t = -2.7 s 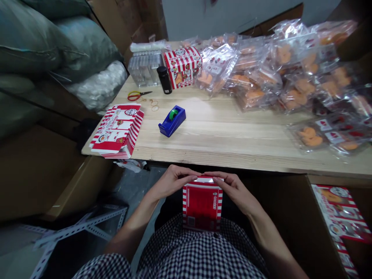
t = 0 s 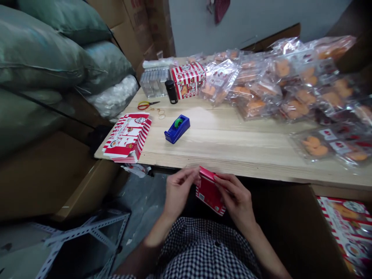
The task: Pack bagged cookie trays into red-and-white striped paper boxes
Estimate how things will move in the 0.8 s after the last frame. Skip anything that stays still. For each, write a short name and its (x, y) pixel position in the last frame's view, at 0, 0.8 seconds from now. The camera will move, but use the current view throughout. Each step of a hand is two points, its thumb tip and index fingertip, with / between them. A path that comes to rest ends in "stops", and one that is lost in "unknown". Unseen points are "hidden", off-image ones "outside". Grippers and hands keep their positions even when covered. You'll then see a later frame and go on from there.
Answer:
left hand: (197, 171)/(197, 165) (208, 182)/(199, 165)

